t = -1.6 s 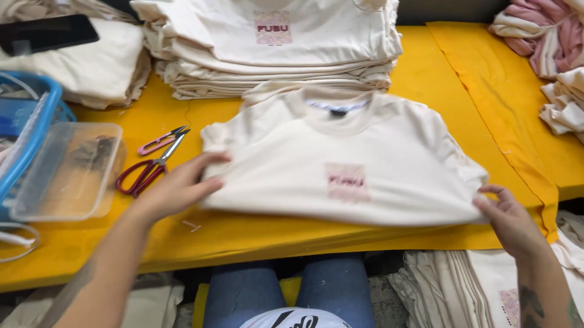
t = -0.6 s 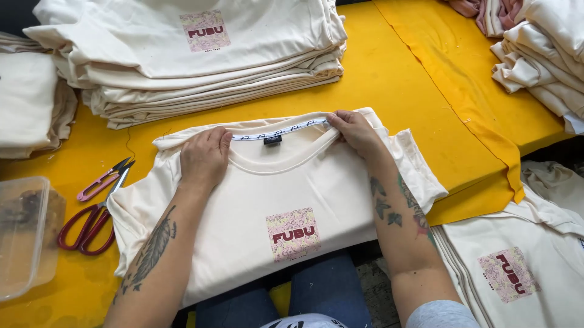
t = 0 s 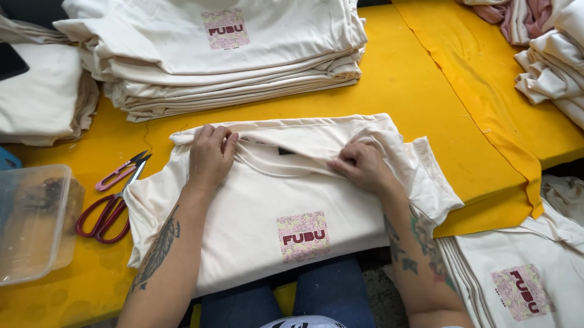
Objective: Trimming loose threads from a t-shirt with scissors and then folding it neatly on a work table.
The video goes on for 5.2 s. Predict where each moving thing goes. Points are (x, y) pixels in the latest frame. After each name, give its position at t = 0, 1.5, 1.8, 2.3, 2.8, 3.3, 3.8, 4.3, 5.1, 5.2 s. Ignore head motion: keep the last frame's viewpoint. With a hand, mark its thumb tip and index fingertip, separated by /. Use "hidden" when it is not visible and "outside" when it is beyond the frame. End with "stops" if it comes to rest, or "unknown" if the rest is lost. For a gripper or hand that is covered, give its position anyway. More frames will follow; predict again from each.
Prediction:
cream FUBU t-shirt: (287, 199) (285, 198) (287, 198) (285, 199) (282, 203) (286, 204) (285, 205) (290, 229) stops
left hand: (236, 132)/(230, 135) (113, 107)/(115, 107) (164, 129)/(165, 127) (87, 157)/(94, 156) (212, 314)/(220, 307) (193, 140)/(191, 136) (134, 122)/(149, 148) (176, 254)/(164, 264) (114, 241)/(110, 240) (106, 238)/(102, 237)
right hand: (328, 163)/(342, 167) (382, 132)/(392, 141) (383, 135)/(394, 123) (382, 133)/(391, 137) (419, 122)/(418, 127) (423, 119)/(423, 126) (434, 131)/(438, 120) (435, 180)/(435, 168) (393, 216)/(387, 207) (388, 216)/(385, 205)

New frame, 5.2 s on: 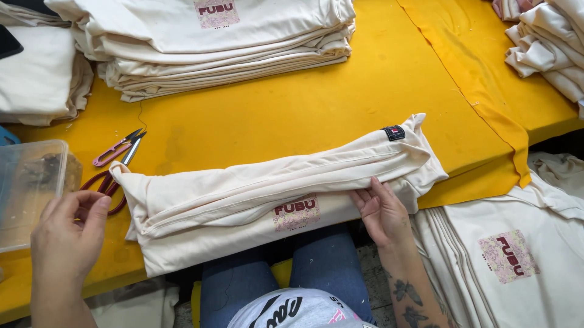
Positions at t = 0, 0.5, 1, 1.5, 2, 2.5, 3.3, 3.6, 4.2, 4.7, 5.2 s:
cream FUBU t-shirt: (278, 196) (299, 189) (276, 201) (280, 200) (283, 200) stops
red-handled scissors: (111, 178) (107, 183) (100, 129) (315, 186) (328, 182) (333, 180) (339, 175) (344, 175) (343, 175) (350, 171) (352, 169)
left hand: (104, 201)/(100, 202) (105, 177)/(96, 175) (105, 147)/(85, 139) (289, 198)/(296, 180) (310, 186)/(312, 177) (309, 185)/(311, 179) (318, 180)/(321, 171) (322, 180)/(324, 171) (322, 181)/(324, 173) (327, 175)/(333, 165) (329, 177)/(333, 168)
right hand: (374, 180)/(371, 170) (362, 186)/(370, 164) (358, 188)/(363, 174) (359, 184)/(363, 177) (359, 183)/(363, 177) (361, 184)/(366, 178) (371, 175)/(376, 170) (370, 176)/(375, 171) (373, 176)/(376, 171) (383, 172)/(388, 164) (382, 172)/(388, 166)

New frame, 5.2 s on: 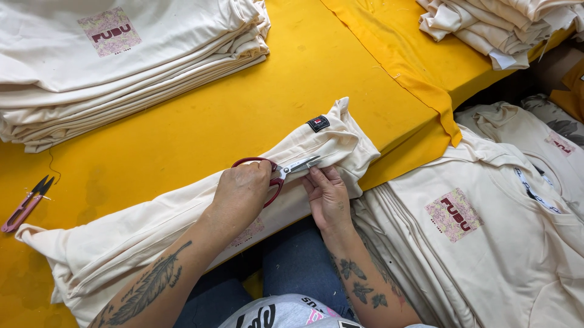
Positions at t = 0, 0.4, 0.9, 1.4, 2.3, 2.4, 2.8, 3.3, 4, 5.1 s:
cream FUBU t-shirt: (217, 215) (217, 214) (216, 216) (214, 214) (226, 214) (228, 210) (244, 201) (230, 212) (236, 208) (231, 194)
red-handled scissors: (275, 172) (278, 176) (289, 169) (292, 166) (126, 148) (103, 161) outside stops
left hand: (258, 184)/(260, 173) (261, 188)/(262, 175) (271, 183)/(274, 166) (275, 180)/(278, 165) (131, 164)/(122, 156) (118, 172)/(107, 176) (60, 210)/(60, 213) (76, 297)/(68, 283) (79, 319)/(83, 316) (146, 177)/(143, 157)
right hand: (311, 166)/(315, 159) (321, 162)/(323, 157) (320, 164)/(324, 158) (320, 165)/(324, 157) (313, 168)/(312, 156) (311, 171)/(314, 157) (350, 157)/(335, 148) (357, 138)/(364, 140) (372, 144)/(377, 140) (364, 137)/(369, 137)

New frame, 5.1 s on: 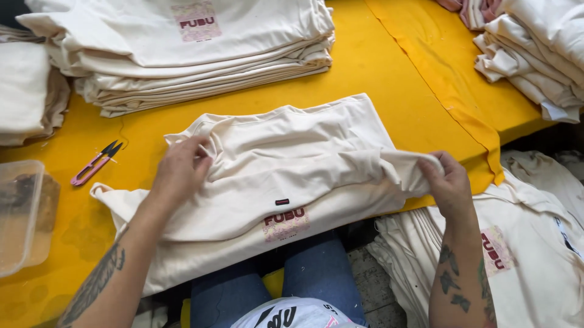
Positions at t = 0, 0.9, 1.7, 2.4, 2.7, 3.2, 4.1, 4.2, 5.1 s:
cream FUBU t-shirt: (278, 191) (287, 184) (287, 181) (277, 239) (271, 129) (269, 126) (269, 133) (269, 132) (254, 126)
left hand: (206, 161)/(207, 142) (211, 139)/(211, 133) (115, 216)/(107, 223) outside (98, 131)/(96, 116) (174, 210)/(174, 203) (161, 195)/(153, 195) (161, 195)/(152, 194) (145, 200)/(139, 195)
right hand: (418, 161)/(421, 161) (367, 216)/(384, 162) (464, 155)/(464, 156) outside (404, 95)/(405, 74) (404, 137)/(401, 136) (383, 139)/(394, 129) (384, 139)/(390, 134) (382, 152)/(384, 150)

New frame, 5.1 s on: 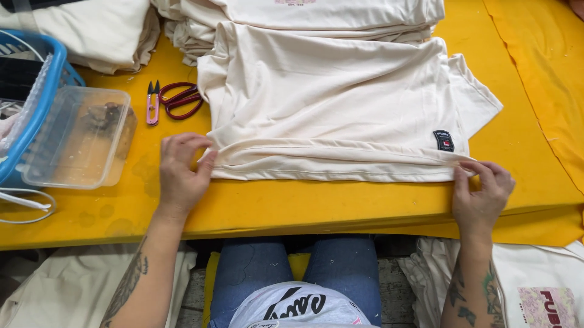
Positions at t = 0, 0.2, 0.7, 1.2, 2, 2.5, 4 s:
cream FUBU t-shirt: (333, 105) (333, 105) (337, 109) (334, 111) (333, 112) (336, 113) (343, 177)
left hand: (214, 151)/(210, 145) (242, 159)/(229, 152) (176, 195)/(174, 194) (193, 244)/(194, 248) (193, 160)/(181, 145) (175, 135)/(170, 129) (193, 158)/(190, 146)
right hand: (460, 166)/(463, 165) (460, 168)/(462, 167) (458, 167)/(462, 166) (454, 170)/(466, 163) (481, 161)/(474, 163) (507, 145)/(498, 146) (540, 241)/(525, 219)

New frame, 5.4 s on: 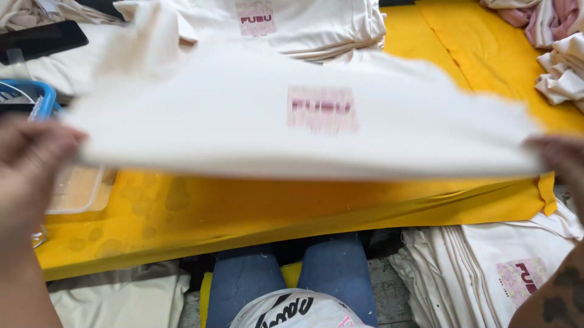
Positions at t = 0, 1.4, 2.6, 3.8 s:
cream FUBU t-shirt: (301, 114) (299, 194) stops
left hand: (73, 141)/(72, 138) (190, 171)/(186, 161) (171, 181)/(173, 171) (158, 159)/(162, 149)
right hand: (527, 171)/(513, 162) (398, 152)/(409, 136) (406, 154)/(416, 151) (408, 140)/(409, 136)

